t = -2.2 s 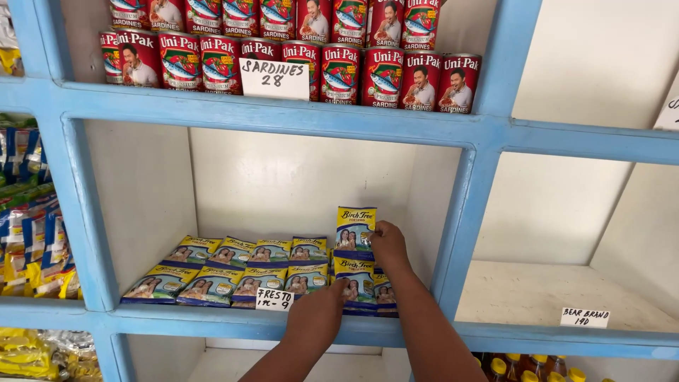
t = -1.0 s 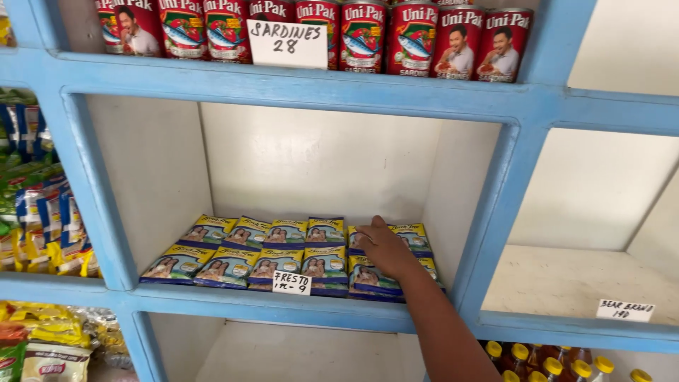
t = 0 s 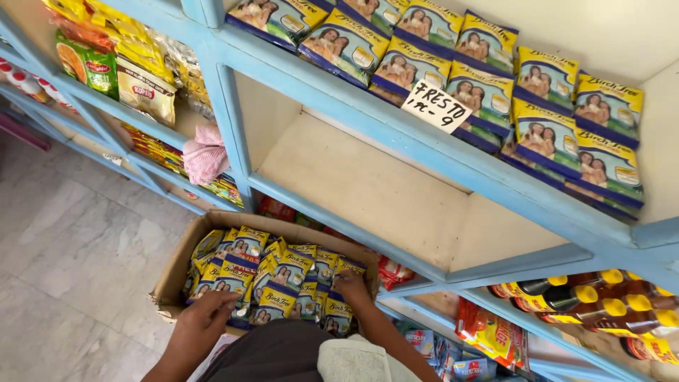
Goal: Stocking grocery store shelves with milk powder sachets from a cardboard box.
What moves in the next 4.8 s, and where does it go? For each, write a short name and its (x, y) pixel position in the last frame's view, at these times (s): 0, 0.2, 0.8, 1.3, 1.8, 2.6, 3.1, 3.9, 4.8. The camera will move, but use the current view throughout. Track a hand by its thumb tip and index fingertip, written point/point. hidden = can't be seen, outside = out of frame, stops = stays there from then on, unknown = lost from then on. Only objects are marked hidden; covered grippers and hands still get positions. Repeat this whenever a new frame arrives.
yellow Birch Tree twin sachet strip: (342, 295) (343, 288) (341, 292) (301, 282) (303, 283) (278, 263) (272, 257) (290, 271) (291, 270)
left hand: (230, 306)/(235, 295) (231, 305)/(237, 296) (254, 311)/(264, 301) (281, 281)/(287, 265) (299, 281)/(304, 272) (254, 238)/(262, 230) (244, 233)/(248, 226) (276, 246)/(285, 241) (279, 251)/(285, 235)
right hand: (335, 278)/(337, 271) (342, 290)/(354, 268) (344, 289)/(350, 275) (315, 283)/(310, 263) (319, 264)/(311, 261) (312, 287)/(306, 281) (302, 292)/(300, 276) (307, 287)/(298, 274) (304, 258)/(296, 251)

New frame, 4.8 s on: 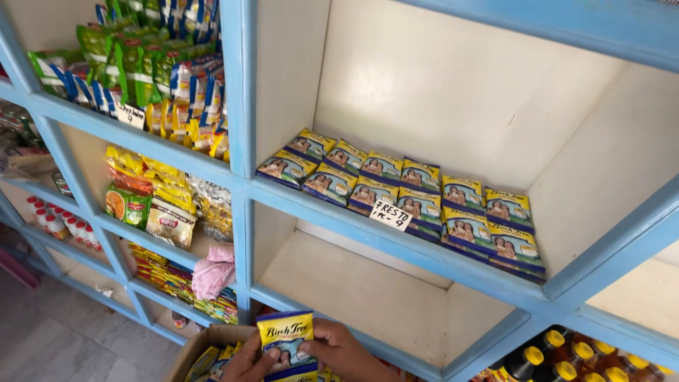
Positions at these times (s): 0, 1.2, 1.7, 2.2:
yellow Birch Tree twin sachet strip: (290, 363) (289, 155) (298, 126) (298, 135)
left hand: (275, 349)/(281, 333) (257, 206)/(249, 190) (267, 166)/(261, 154) (265, 172)/(269, 163)
right hand: (302, 346)/(295, 340) (318, 138)/(319, 138) (331, 110)/(329, 112) (333, 130)/(333, 131)

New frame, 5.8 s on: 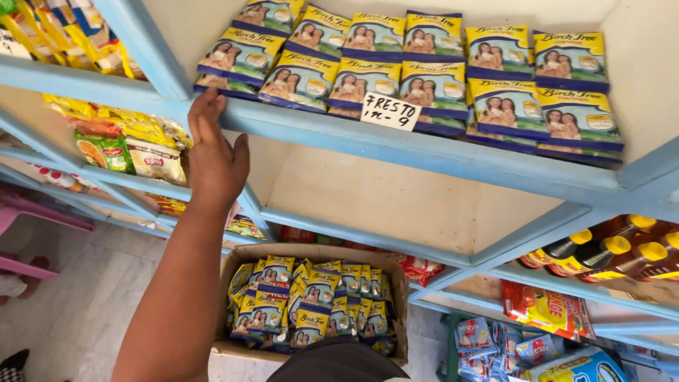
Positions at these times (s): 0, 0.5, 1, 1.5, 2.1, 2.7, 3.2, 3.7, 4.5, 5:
yellow Birch Tree twin sachet strip: (316, 305) (316, 305) (316, 305) (328, 305) (333, 297) (307, 296) (310, 308) (331, 308) (323, 311) (316, 294)
left hand: (240, 139)/(217, 101) (247, 148)/(234, 110) (244, 141)/(224, 112) (250, 138)/(236, 108) (244, 150)/(225, 109) (298, 290)/(296, 286) (303, 292)/(303, 293) (318, 287)/(323, 288) (305, 284)/(310, 281) unknown

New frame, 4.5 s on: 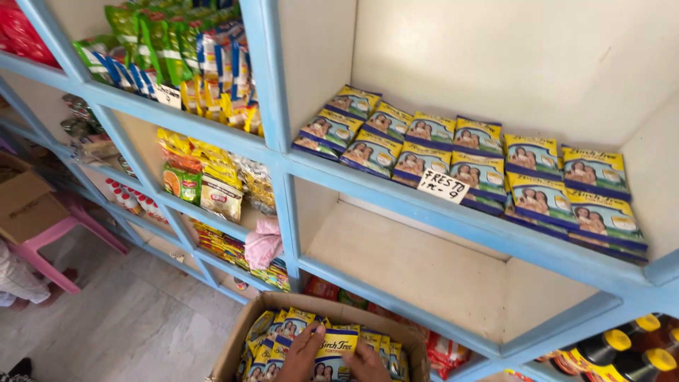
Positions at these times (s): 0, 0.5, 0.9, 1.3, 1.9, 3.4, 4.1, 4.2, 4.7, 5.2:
yellow Birch Tree twin sachet strip: (335, 359) (336, 330) (340, 304) (352, 204) (373, 96) (366, 125) (361, 131) (360, 130) stops
right hand: (349, 347)/(341, 339) (349, 307)/(342, 294) (357, 280)/(350, 267) (392, 179)/(386, 174) (409, 51)/(400, 53) (389, 109)/(386, 99) (381, 127)/(366, 119) (381, 126)/(365, 119) (372, 138)/(365, 118) (368, 144)/(363, 116)

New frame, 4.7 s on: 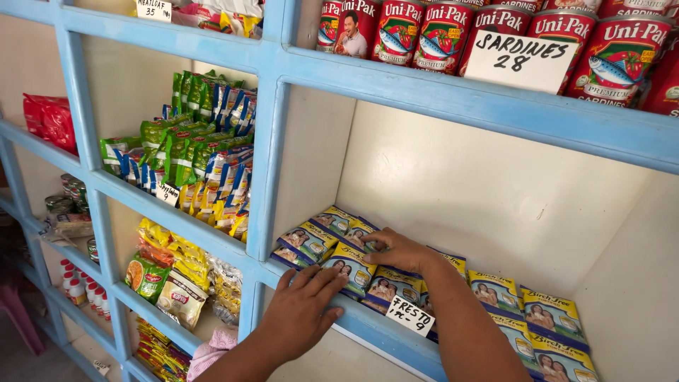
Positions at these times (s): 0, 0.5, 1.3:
left hand: (338, 312)/(342, 278) (337, 307)/(342, 273) outside
right hand: (364, 259)/(361, 240) (360, 265)/(359, 239) (441, 268)/(440, 261)

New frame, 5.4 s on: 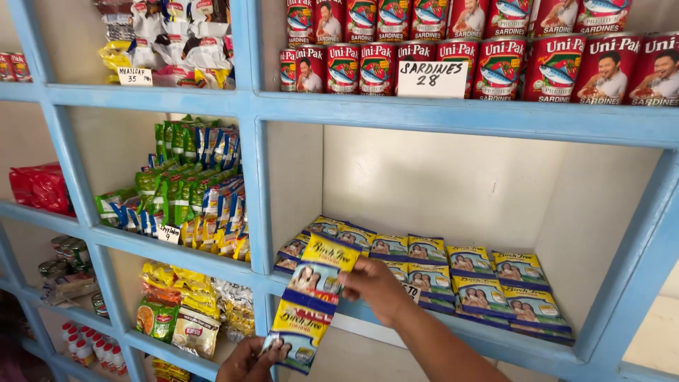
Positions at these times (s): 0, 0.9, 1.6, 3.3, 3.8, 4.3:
Birch Tree twin sachet strip with red band: (309, 303) (316, 208) (311, 226) (309, 220) stops
left hand: (273, 343)/(273, 338) (282, 248)/(282, 240) (285, 257)/(288, 245) unknown
right hand: (341, 275)/(339, 277) (341, 186)/(340, 189) (326, 199)/(331, 197) (315, 270)/(318, 246) outside outside

